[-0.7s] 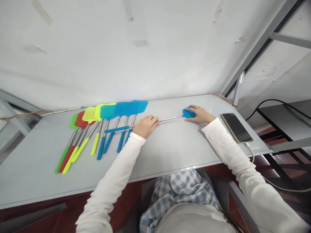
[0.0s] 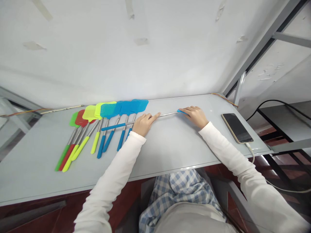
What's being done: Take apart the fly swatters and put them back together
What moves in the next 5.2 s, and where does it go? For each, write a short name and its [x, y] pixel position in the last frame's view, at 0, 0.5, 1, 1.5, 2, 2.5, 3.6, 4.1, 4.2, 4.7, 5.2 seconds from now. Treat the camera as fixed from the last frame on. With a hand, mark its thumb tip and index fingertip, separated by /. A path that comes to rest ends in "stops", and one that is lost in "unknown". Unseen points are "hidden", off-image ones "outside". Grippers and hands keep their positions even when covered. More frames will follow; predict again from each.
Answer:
telescopic metal rod with blue grip: [140, 121] [139, 122] [135, 128] [138, 120] [141, 124] [151, 124] [156, 128] [136, 131] [132, 132] [135, 133] [144, 126]
blue fly swatter head: [186, 111] [186, 109] [183, 110] [185, 111] [190, 112] [197, 109] [211, 101] [231, 106] [231, 106] [219, 102] [200, 102]
left hand: [156, 119]/[160, 114] [154, 120]/[160, 115] [165, 120]/[166, 115] [175, 116]/[173, 116] [175, 116]/[174, 117] [168, 121]/[167, 120] [170, 125]/[168, 125] [145, 128]/[145, 128] [142, 130]/[142, 129] [149, 131]/[152, 125] [160, 126]/[159, 124]
right hand: [183, 114]/[179, 110] [185, 113]/[179, 110] [182, 115]/[175, 112] [183, 114]/[179, 113] [183, 114]/[178, 114] [187, 113]/[181, 107] [187, 106]/[188, 108] [186, 106]/[186, 115] [187, 103]/[185, 112] [214, 107]/[221, 101] [208, 95]/[205, 96]

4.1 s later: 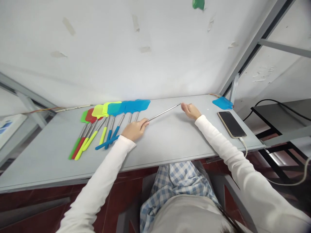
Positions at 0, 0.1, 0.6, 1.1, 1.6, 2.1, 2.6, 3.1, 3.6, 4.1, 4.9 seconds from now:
telescopic metal rod with blue grip: [139, 126] [135, 127] [138, 127] [146, 122] [150, 118] [149, 125] [142, 118] [143, 119] [144, 116] [140, 117] [136, 117]
blue fly swatter head: [223, 103] [223, 103] [216, 101] [197, 101] [198, 115] [188, 115] [205, 111] [196, 117] [195, 109] [195, 102] [195, 104]
left hand: [146, 123]/[146, 123] [144, 124]/[144, 124] [150, 126]/[153, 122] [161, 122]/[159, 121] [164, 115]/[160, 116] [175, 112]/[177, 109] [175, 110]/[172, 111] [174, 114]/[175, 111] [174, 113]/[177, 113] [178, 111]/[170, 113] [177, 111]/[170, 113]
right hand: [183, 104]/[184, 112] [184, 101]/[183, 109] [211, 106]/[218, 101] [204, 94]/[201, 96] [191, 97]/[190, 109] [189, 94]/[183, 106] [197, 96]/[189, 106] [188, 109]/[192, 105] [193, 106]/[195, 105] [197, 101]/[195, 100] [196, 105]/[193, 104]

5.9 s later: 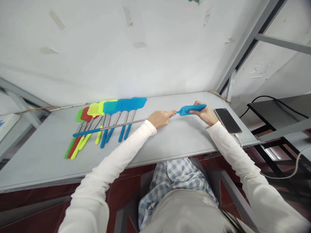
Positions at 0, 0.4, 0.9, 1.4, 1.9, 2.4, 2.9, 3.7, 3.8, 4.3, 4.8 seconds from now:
telescopic metal rod with blue grip: [125, 124] [134, 122] [140, 119] [143, 119] [152, 115] [150, 114] [155, 115] [158, 117] [158, 118] [158, 116] [155, 116]
blue fly swatter head: [191, 109] [193, 108] [197, 109] [202, 100] [210, 96] [200, 98] [193, 104] [186, 111] [185, 111] [191, 107] [186, 109]
left hand: [172, 116]/[175, 113] [175, 116]/[176, 115] [165, 116]/[164, 116] [162, 114]/[162, 113] [140, 120]/[141, 119] [129, 123]/[129, 122] [145, 119]/[143, 119] [158, 119]/[155, 120] [160, 119]/[157, 119] [168, 115]/[166, 114] [168, 114]/[166, 114]
right hand: [188, 111]/[196, 111] [190, 111]/[196, 111] [189, 106]/[187, 98] [187, 104]/[185, 105] [195, 101]/[194, 101] [198, 100]/[196, 99] [194, 104]/[190, 105] [188, 109]/[185, 112] [187, 111]/[183, 113] [175, 112]/[176, 113] [171, 112]/[172, 113]

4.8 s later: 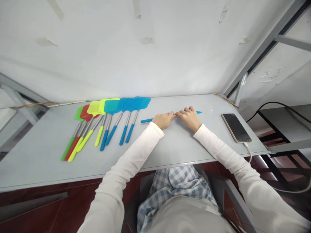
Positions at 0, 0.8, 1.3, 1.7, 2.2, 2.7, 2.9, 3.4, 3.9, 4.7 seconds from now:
telescopic metal rod with blue grip: [159, 118] [157, 119] [157, 118] [156, 116] [149, 111] [125, 108] [122, 113] [131, 117] [133, 117] [139, 116]
blue fly swatter head: [192, 113] [192, 112] [192, 113] [196, 109] [203, 105] [202, 107] [201, 108] [199, 110] [194, 111] [192, 110]
left hand: [173, 116]/[171, 116] [171, 117]/[168, 117] [172, 117]/[168, 118] [166, 116]/[163, 116] [146, 112]/[144, 115] [114, 111]/[109, 120] [119, 109]/[114, 118] [126, 114]/[122, 122] [136, 119]/[133, 116] [141, 118]/[138, 114]
right hand: [176, 115]/[177, 115] [176, 115]/[175, 115] [176, 115]/[174, 115] [180, 112]/[179, 112] [187, 106]/[185, 106] [197, 103]/[197, 102] [183, 107]/[184, 107] [182, 113]/[182, 112] [187, 113]/[183, 109] [189, 110]/[185, 110]

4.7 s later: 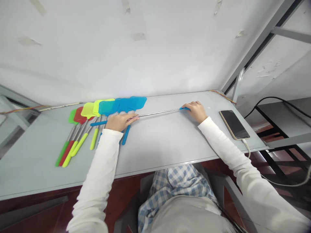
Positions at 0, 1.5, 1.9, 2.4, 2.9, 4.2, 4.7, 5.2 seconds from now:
telescopic metal rod with blue grip: [136, 116] [134, 115] [129, 116] [131, 118] [127, 117] [125, 123] [107, 126] [124, 126]
blue fly swatter head: [190, 108] [193, 103] [191, 104] [192, 106] [190, 108] [191, 109] [186, 112] [181, 114]
left hand: [137, 119]/[135, 115] [154, 114]/[151, 113] [170, 110]/[172, 106] [167, 113]/[174, 109] [165, 114]/[174, 110] [169, 116]/[170, 113] [144, 113]/[146, 111] [162, 116]/[163, 113]
right hand: [187, 109]/[182, 108] [185, 105]/[182, 106] [187, 105]/[183, 107] [186, 106]/[180, 109] [182, 109]/[178, 111] [177, 114]/[173, 112] [194, 108]/[191, 108] [174, 115]/[172, 104]

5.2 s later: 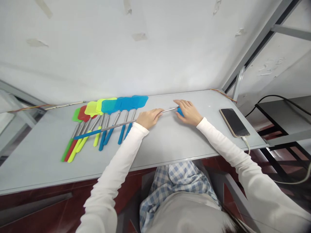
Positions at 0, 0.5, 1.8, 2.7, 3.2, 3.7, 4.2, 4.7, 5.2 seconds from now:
telescopic metal rod with blue grip: [126, 123] [131, 129] [117, 120] [114, 120] [115, 120] [110, 122] [112, 124] [113, 126] [121, 131]
blue fly swatter head: [181, 112] hidden [185, 106] [182, 107] [184, 105] [183, 106] [186, 106] stops
left hand: [162, 114]/[164, 111] [168, 118]/[168, 115] [157, 112]/[159, 110] [157, 113]/[161, 111] [156, 112]/[159, 111] [157, 113]/[160, 112] [159, 114]/[163, 112] [163, 117]/[167, 114] [169, 117]/[170, 113]
right hand: [175, 113]/[173, 102] [176, 107]/[181, 112] [185, 111]/[181, 105] [183, 110]/[177, 105] [185, 109]/[178, 105] [184, 109]/[177, 107] [186, 109]/[178, 108] [183, 113]/[174, 112] [186, 111]/[178, 109]

